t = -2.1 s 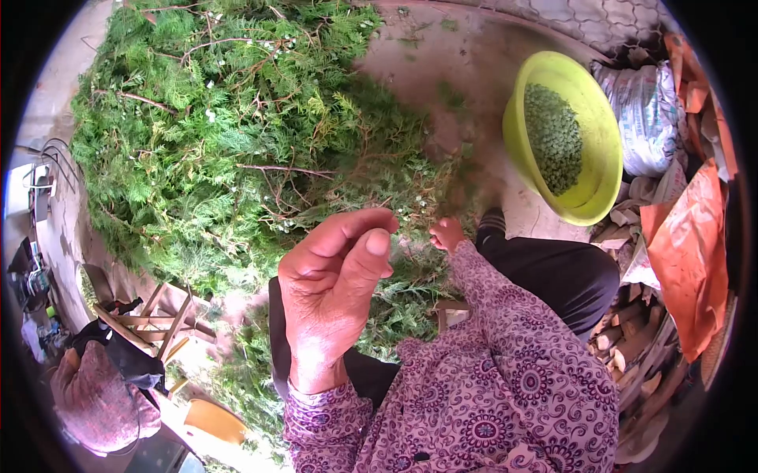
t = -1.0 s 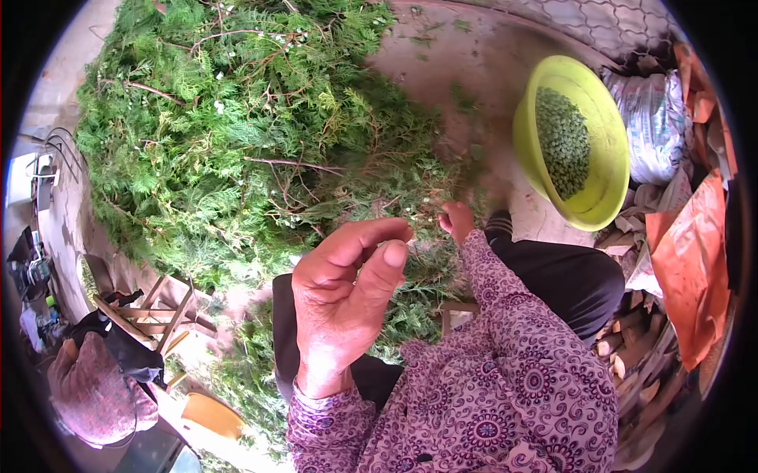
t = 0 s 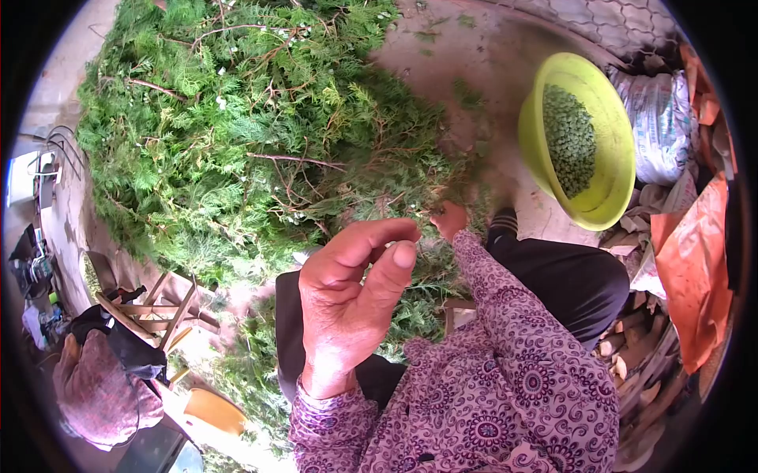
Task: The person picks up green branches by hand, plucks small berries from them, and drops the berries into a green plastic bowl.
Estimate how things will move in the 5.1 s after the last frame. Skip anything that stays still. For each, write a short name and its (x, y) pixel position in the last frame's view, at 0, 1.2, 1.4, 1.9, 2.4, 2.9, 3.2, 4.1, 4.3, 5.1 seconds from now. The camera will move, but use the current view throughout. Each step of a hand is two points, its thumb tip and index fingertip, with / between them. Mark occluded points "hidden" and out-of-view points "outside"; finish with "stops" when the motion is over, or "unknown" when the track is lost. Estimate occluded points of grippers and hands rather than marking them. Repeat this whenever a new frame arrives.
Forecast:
small green sprig with berries: hidden hidden hidden hidden hidden hidden hidden hidden (448, 208) (456, 261)
left hand: (412, 250)/(412, 230) (306, 281)/(322, 254) (309, 282)/(324, 256) (337, 286)/(340, 257) (306, 284)/(319, 254) (335, 260)/(348, 237) (346, 258)/(360, 233) (361, 263)/(371, 238) (397, 250)/(409, 234) (441, 251)/(440, 228)
right hand: (435, 215)/(443, 203) (542, 181)/(531, 182) (467, 194)/(465, 197) (417, 218)/(417, 205) (435, 234)/(433, 232) (563, 172)/(553, 167) (455, 207)/(461, 192) (454, 224)/(457, 226) (462, 231)/(463, 219) (458, 325)/(461, 301)

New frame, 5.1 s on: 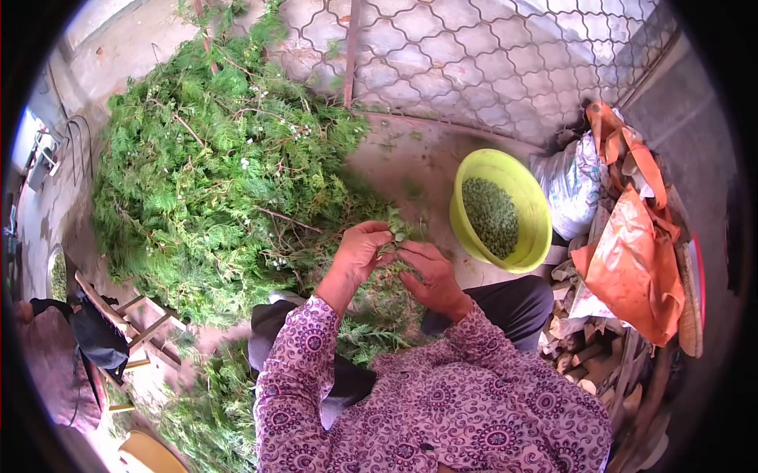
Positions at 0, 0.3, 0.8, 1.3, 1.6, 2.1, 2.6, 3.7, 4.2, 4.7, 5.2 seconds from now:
small green sprig with berries: (399, 234) (397, 232) (400, 222) (407, 220) (404, 222) (402, 229) (394, 221) hidden hidden hidden hidden
left hand: (391, 231)/(389, 225) (387, 232)/(385, 222) (399, 242)/(398, 231) (406, 246)/(404, 244) (403, 245)/(400, 243) (409, 258)/(408, 259) (402, 242)/(401, 242) (397, 291)/(395, 278) (309, 197)/(320, 196) (284, 202)/(296, 200) (301, 197)/(312, 197)
right hand: (406, 276)/(404, 253) (429, 248)/(424, 238) (409, 246)/(412, 233) (418, 241)/(416, 235) (445, 227)/(440, 217) (413, 251)/(413, 248) (425, 244)/(423, 248) (502, 227)/(491, 227) (376, 262)/(377, 266) (339, 291)/(343, 281) (373, 293)/(377, 296)

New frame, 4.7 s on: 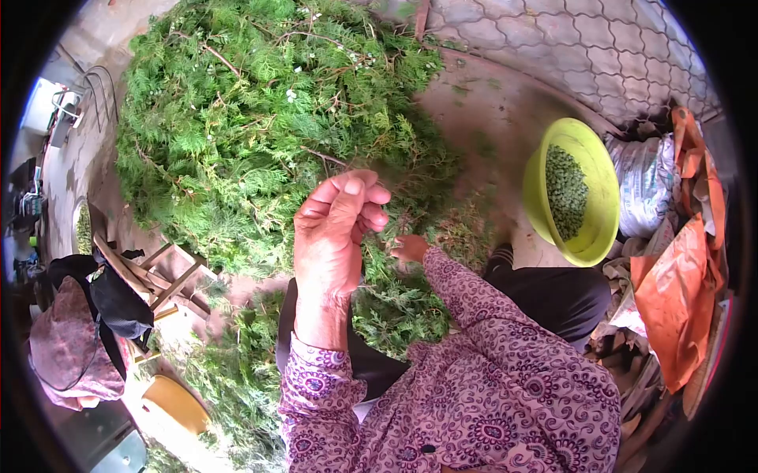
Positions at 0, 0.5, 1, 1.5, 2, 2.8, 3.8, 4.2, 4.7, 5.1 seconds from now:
leafy branch with long bent stem: hidden hidden hidden (555, 285) (438, 207) (464, 209) (444, 200) (448, 211) (439, 203) (454, 205)
left hand: (351, 180)/(368, 175) (379, 175)/(394, 172) (485, 238)/(481, 211) (496, 279)/(500, 263) (461, 192)/(458, 189) (484, 215)/(479, 211) (470, 205)/(465, 221) (477, 223)/(473, 228) (475, 216)/(475, 227) (484, 219)/(483, 229)
right hand: (392, 252)/(397, 239) (432, 263)/(434, 264) (534, 284)/(508, 275) (633, 272)/(585, 248) (510, 317)/(490, 305) (476, 258)/(493, 252) (473, 263)/(486, 249) (480, 252)/(485, 244) (564, 262)/(549, 247) (498, 263)/(512, 251)

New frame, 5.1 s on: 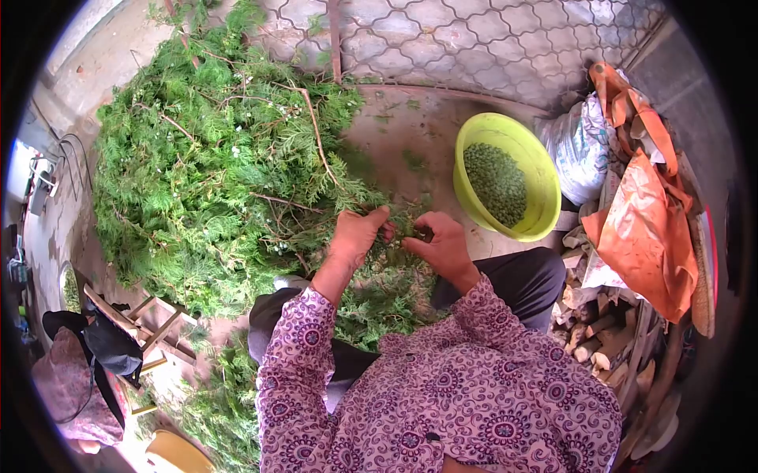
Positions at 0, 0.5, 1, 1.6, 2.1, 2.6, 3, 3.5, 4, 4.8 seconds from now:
leafy branch with long bent stem: (358, 201) (363, 203) (356, 207) (356, 207) (358, 208) (338, 202) (366, 221) (441, 217) (495, 216) (491, 232)
left hand: (385, 206)/(388, 215) (396, 222)/(394, 224) (387, 226)/(387, 233) (388, 224)/(387, 227) (390, 226)/(390, 230) (375, 215)/(375, 224) (375, 219)/(381, 223) (446, 211)/(449, 214) (471, 260)/(468, 260) (489, 244)/(487, 241)
right hand: (411, 240)/(421, 228) (418, 234)/(422, 239) (466, 204)/(456, 213) (408, 247)/(413, 241) (422, 243)/(425, 252) (480, 209)/(471, 208) (545, 162)/(555, 145) (498, 227)/(478, 220) (508, 216)/(498, 212) (507, 235)/(490, 223)

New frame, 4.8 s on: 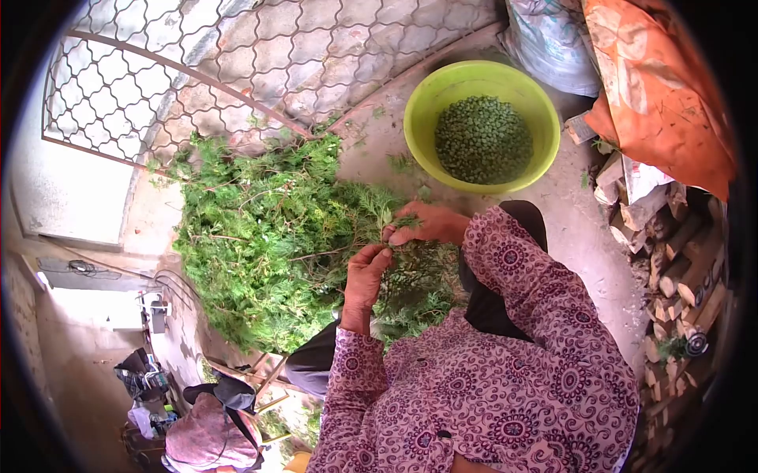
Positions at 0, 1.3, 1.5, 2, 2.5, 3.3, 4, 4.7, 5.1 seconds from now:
leafy branch with long bent stem: (386, 239) (379, 242) (382, 242) (367, 244) (369, 242) (365, 241) (358, 243) (372, 240) (367, 246)
left hand: (389, 251)/(391, 247) (381, 247)/(385, 249) (386, 246)/(389, 250) (367, 246)/(371, 249) (371, 245)/(375, 248) (364, 245)/(367, 253) (367, 249)/(369, 253) (371, 249)/(377, 256) (358, 256)/(362, 263)
right hand: (394, 238)/(393, 226) (390, 241)/(390, 229) (390, 239)/(391, 229) (392, 204)/(392, 207) (380, 242)/(385, 242) (380, 245)/(379, 247) (382, 222)/(381, 228) (378, 238)/(383, 245) (393, 209)/(386, 207)

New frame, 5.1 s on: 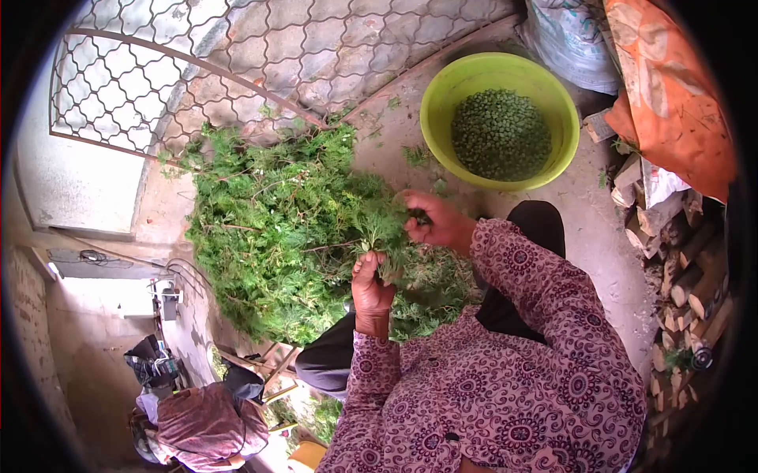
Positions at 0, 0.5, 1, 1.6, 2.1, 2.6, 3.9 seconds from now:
leafy branch with long bent stem: (379, 245) (392, 248) (394, 249) (377, 246) (297, 294) hidden hidden
left hand: (369, 255)/(373, 261) (377, 254)/(392, 266) (375, 254)/(389, 268) (355, 254)/(368, 263) (268, 286)/(279, 290) (319, 402)/(318, 404) (301, 272)/(292, 263)
right hand: (406, 207)/(399, 204) (398, 255)/(387, 246) (410, 256)/(394, 251) (401, 221)/(397, 222) (481, 125)/(461, 131) (465, 139)/(458, 147) (400, 260)/(404, 244)

